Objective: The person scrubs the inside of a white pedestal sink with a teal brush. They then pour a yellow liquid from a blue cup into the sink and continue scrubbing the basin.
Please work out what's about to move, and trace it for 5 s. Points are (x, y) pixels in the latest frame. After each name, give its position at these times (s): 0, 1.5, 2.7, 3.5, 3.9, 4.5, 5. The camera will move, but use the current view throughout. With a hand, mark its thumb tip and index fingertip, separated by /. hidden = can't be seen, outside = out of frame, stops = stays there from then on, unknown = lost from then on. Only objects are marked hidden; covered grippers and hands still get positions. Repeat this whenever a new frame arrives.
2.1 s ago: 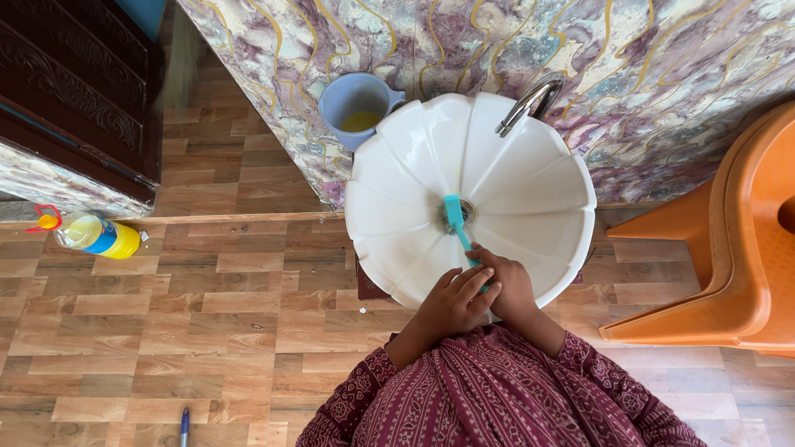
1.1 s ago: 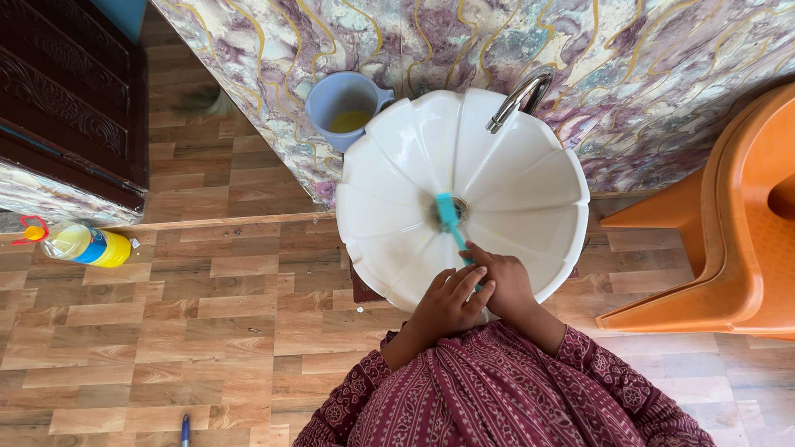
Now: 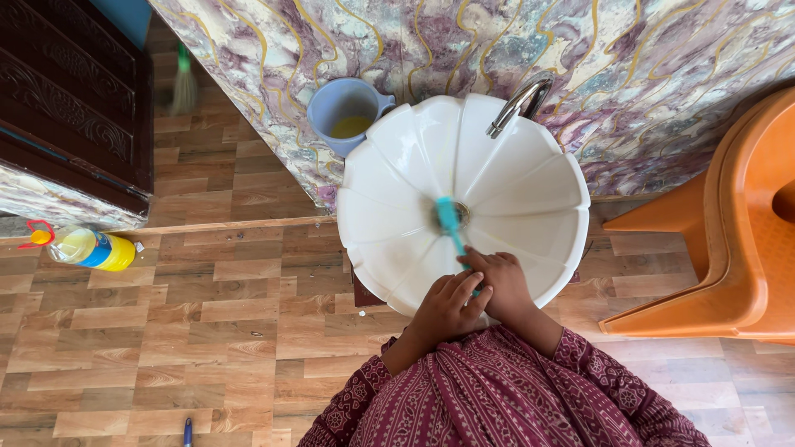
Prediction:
teal scrub brush: (453, 232) (450, 227) (470, 215) (468, 217) (471, 226) (462, 206) (457, 197)
left hand: (490, 308)/(488, 287) (479, 299)/(485, 277) (502, 277)/(512, 259) (524, 256)/(523, 232) (527, 257)/(530, 234) (520, 257)/(519, 231) (516, 250)/(510, 223)
right hand: (468, 278)/(461, 259) (467, 268)/(459, 244) (497, 258)/(480, 243) (503, 239)/(483, 230) (510, 241)/(484, 228) (501, 233)/(479, 221) (494, 220)/(475, 208)

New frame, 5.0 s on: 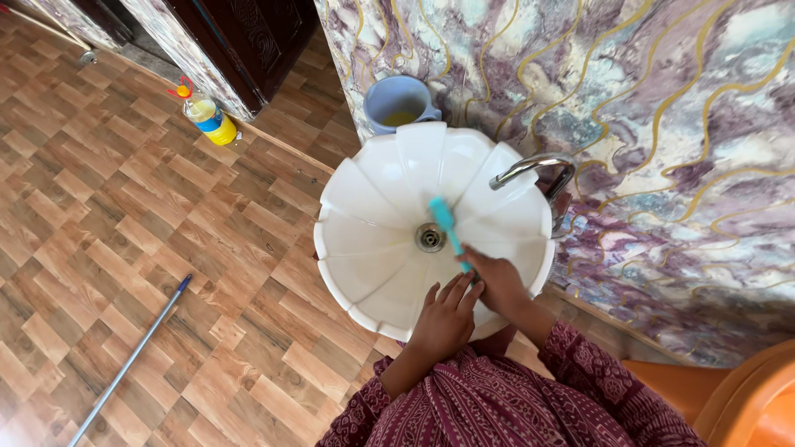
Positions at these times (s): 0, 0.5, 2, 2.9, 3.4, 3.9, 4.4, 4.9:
teal scrub brush: (451, 233) (457, 237) (464, 207) (456, 232) (470, 201) (457, 230) stops
left hand: (465, 314)/(475, 285) (497, 296)/(492, 271) (497, 283)/(494, 258) (503, 275)/(504, 255) (498, 274)/(496, 251) (494, 276)/(500, 252) (494, 278)/(499, 263) (500, 286)/(504, 265)
right hand: (470, 276)/(459, 253) (479, 273)/(466, 251) (485, 250)/(470, 233) (482, 261)/(465, 244) (483, 243)/(472, 226) (483, 256)/(464, 237) (479, 267)/(464, 243) (485, 264)/(467, 240)

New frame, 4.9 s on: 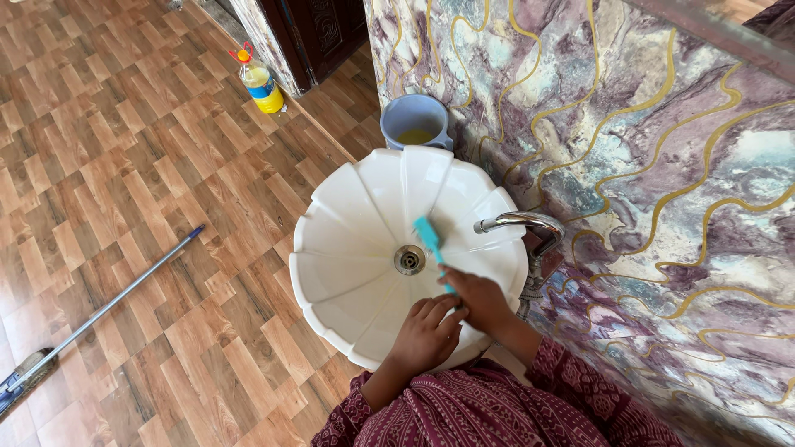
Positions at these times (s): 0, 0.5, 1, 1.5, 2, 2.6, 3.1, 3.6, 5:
teal scrub brush: (436, 252) (451, 237) (467, 240) (440, 266) (439, 272) (454, 245) (462, 235) (458, 234) (445, 281)
left hand: (457, 326)/(465, 307) (455, 325)/(462, 304) (461, 335)/(469, 315) (464, 341)/(468, 320) (467, 352)/(468, 330) (421, 334)/(426, 313) (405, 326)/(411, 299) (407, 327)/(408, 299) (406, 355)/(417, 350)
right hand: (454, 297)/(443, 269) (457, 285)/(449, 263) (468, 295)/(461, 273) (456, 308)/(445, 275) (453, 323)/(445, 285) (440, 301)/(439, 273) (432, 287)/(440, 265) (426, 284)/(433, 259) (423, 328)/(426, 309)

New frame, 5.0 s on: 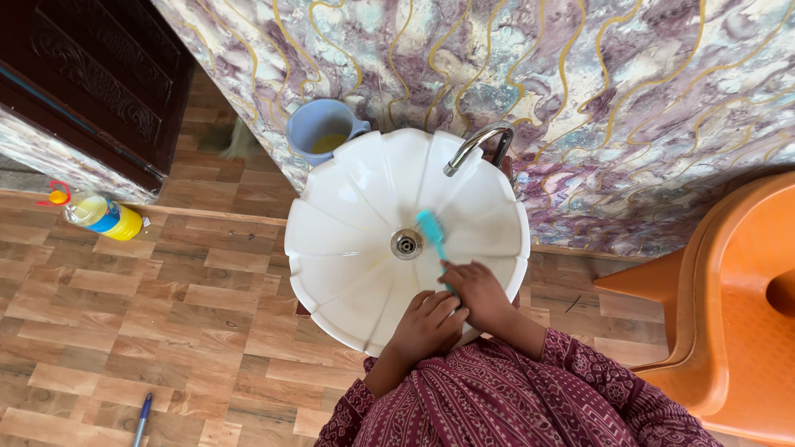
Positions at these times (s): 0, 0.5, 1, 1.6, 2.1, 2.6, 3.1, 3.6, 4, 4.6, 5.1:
teal scrub brush: (440, 247) (438, 256) (478, 233) (447, 249) (440, 268) (439, 275) (448, 267) (437, 268) (394, 283) (394, 273) (388, 283)
left hand: (459, 323)/(465, 310) (465, 331)/(472, 319) (461, 337)/(469, 324) (469, 328)/(474, 311) (460, 336)/(470, 325) (414, 353)/(422, 338) (412, 350)/(422, 333) (415, 353)/(428, 332) (409, 347)/(418, 328) (394, 328)/(408, 309) (398, 345)/(403, 324)
right hand: (452, 294)/(443, 279) (461, 304)/(447, 276) (473, 296)/(471, 285) (461, 299)/(452, 261) (455, 311)/(450, 279) (431, 328)/(429, 308) (431, 319)/(433, 297) (426, 316)/(434, 284) (405, 321)/(403, 298) (400, 308)/(402, 284) (391, 316)/(391, 290)

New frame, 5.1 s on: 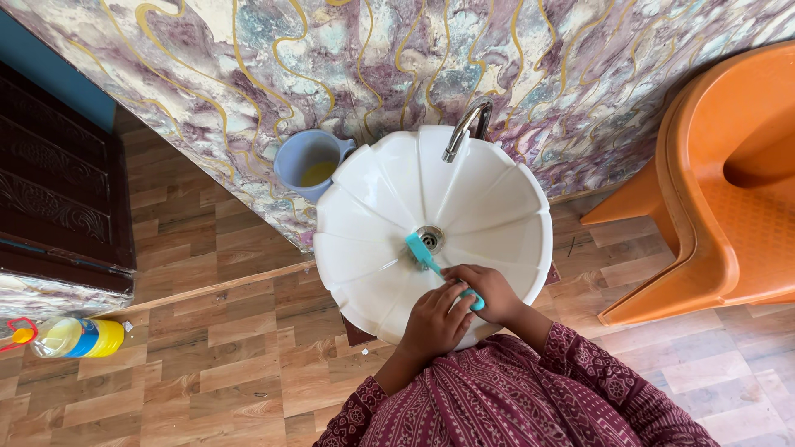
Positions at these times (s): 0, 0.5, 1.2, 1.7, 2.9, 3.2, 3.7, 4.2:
teal scrub brush: (437, 267) (440, 253) (434, 244) (441, 259) (449, 261) (447, 266) (433, 283) (427, 285)
left hand: (473, 315)/(471, 295) (468, 308)/(460, 293) (462, 294)/(455, 284) (463, 303)/(458, 292) (476, 313)/(473, 298) (477, 314)/(478, 294) (479, 319)/(483, 305) (483, 324)/(487, 309)
right hand: (454, 294)/(443, 272) (454, 289)/(445, 263) (454, 292)/(444, 255) (457, 300)/(443, 266) (457, 301)/(451, 266) (461, 299)/(457, 274) (459, 280)/(449, 280) (450, 305)/(444, 289)

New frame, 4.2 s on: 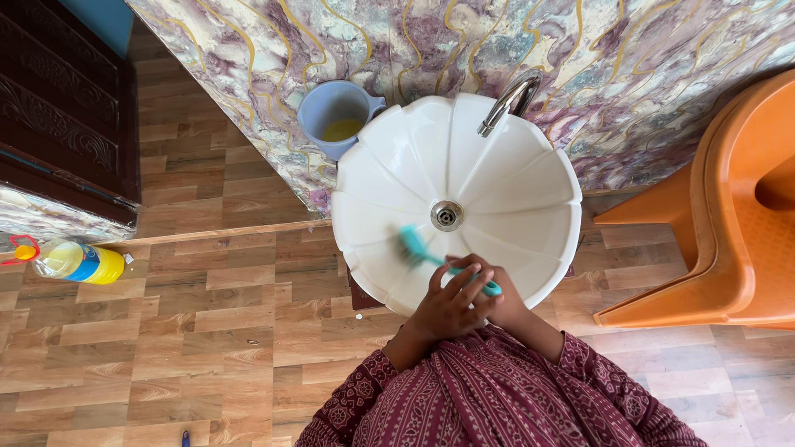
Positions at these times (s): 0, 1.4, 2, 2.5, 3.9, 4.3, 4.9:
teal scrub brush: (439, 261) (440, 271) (454, 252) (426, 249) (416, 234) (412, 231) (406, 215)
left hand: (490, 308)/(499, 294) (490, 313)/(499, 302) (484, 298)/(490, 284) (481, 294)/(489, 279) (467, 284)/(468, 262) (464, 285)/(466, 260) (459, 282)/(447, 242)
right hand: (459, 284)/(455, 267) (467, 297)/(453, 276) (467, 275)/(455, 252) (445, 280)/(433, 258) (435, 272)/(416, 241) (428, 270)/(412, 239) (418, 256)/(408, 227)

